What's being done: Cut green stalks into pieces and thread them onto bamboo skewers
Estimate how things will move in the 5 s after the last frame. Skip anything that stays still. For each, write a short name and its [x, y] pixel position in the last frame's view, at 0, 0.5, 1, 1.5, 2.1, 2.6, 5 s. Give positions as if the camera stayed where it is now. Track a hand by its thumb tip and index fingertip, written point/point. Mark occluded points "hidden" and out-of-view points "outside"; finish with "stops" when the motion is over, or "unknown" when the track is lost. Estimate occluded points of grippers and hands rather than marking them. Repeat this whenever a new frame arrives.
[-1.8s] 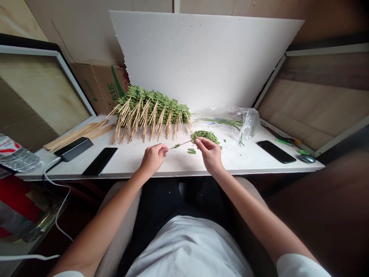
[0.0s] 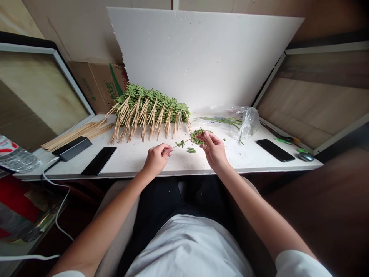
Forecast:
bamboo skewer with green stalk pieces: [182, 143] [182, 144] [182, 146] [181, 146] [183, 146] [176, 143] [169, 150]
short green stalk piece: [201, 134] [203, 134] [201, 135] [199, 137] [187, 143] hidden hidden
short green stalk piece: hidden hidden hidden hidden hidden [190, 149] [202, 139]
left hand: [171, 149]/[171, 151] [171, 149]/[171, 152] [169, 150]/[171, 154] [168, 150]/[170, 153] [172, 150]/[174, 154] [166, 149]/[168, 152] [162, 149]/[161, 145]
right hand: [205, 132]/[201, 133] [204, 133]/[201, 133] [202, 135]/[198, 135] [201, 137]/[197, 137] [190, 144]/[188, 144] [193, 151]/[191, 151] [201, 140]/[198, 138]

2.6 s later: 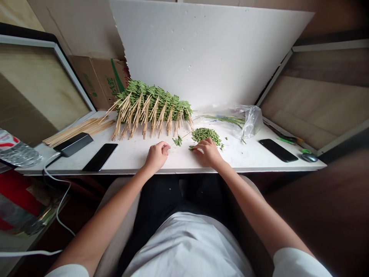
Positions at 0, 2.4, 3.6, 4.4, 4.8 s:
bamboo skewer with green stalk pieces: [178, 141] [170, 148] [182, 146] stops
short green stalk piece: [192, 147] [205, 138] [198, 140] stops
left hand: [168, 147]/[169, 149] [163, 146]/[163, 142] [173, 153]/[172, 154] stops
right hand: [194, 149]/[193, 149] [203, 139]/[200, 136] stops

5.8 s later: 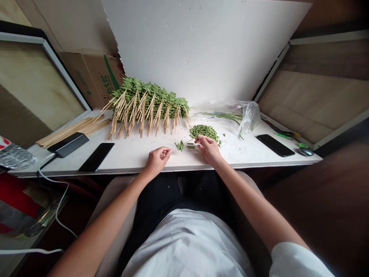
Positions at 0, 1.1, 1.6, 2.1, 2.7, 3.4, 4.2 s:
short green stalk piece: [197, 139] [191, 143] [185, 144] hidden hidden hidden hidden
short green stalk piece: hidden hidden hidden [190, 144] [201, 140] [196, 141] [196, 142]
right hand: [199, 135]/[198, 138] [193, 140]/[191, 143] [186, 144]/[186, 146] [191, 142]/[190, 142] [202, 139]/[200, 140] stops

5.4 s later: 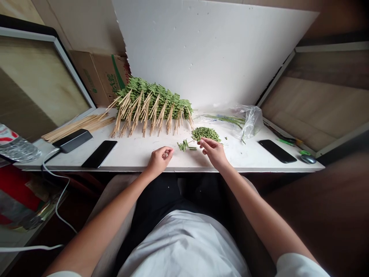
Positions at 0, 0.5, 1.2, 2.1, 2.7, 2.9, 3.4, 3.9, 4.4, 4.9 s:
short green stalk piece: [200, 141] [204, 140] [200, 141] [200, 141] [202, 140] [201, 141] [200, 142] [199, 143] [189, 145] hidden
right hand: [201, 141]/[199, 139] [207, 137]/[205, 139] [205, 139]/[203, 137] [203, 141]/[203, 139] [204, 139]/[203, 140] [203, 140]/[202, 141] [201, 140]/[199, 141] [201, 141]/[199, 142] [191, 144]/[190, 146] [193, 148]/[192, 148]

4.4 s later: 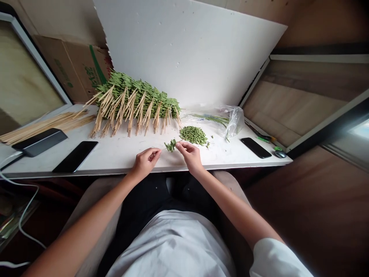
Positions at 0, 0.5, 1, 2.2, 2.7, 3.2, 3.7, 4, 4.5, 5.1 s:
short green stalk piece: [180, 147] [181, 147] [188, 137] [191, 139] stops
right hand: [178, 143]/[176, 145] [180, 147]/[179, 147] [189, 136]/[186, 136] [193, 135]/[192, 137] [193, 135]/[192, 136] [192, 135]/[191, 137] [192, 136]/[192, 137] [192, 136]/[192, 137] [191, 137]/[191, 138] [189, 138]/[190, 139]

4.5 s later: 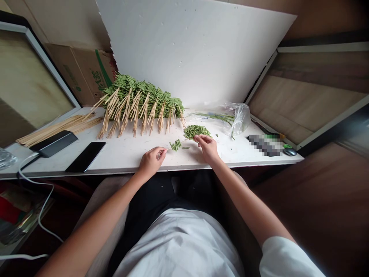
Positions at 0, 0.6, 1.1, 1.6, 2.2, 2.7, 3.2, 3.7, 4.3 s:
bamboo skewer with green stalk pieces: [176, 145] [176, 146] [176, 145] [173, 144] [163, 146] [168, 132] [166, 140] [173, 141] [174, 142]
left hand: [165, 152]/[166, 152] [166, 152]/[166, 152] [166, 152]/[167, 152] [163, 151]/[164, 151] [151, 145]/[152, 147] [154, 131]/[157, 134] [153, 143]/[154, 144] [160, 146]/[161, 147] [162, 147]/[162, 148]

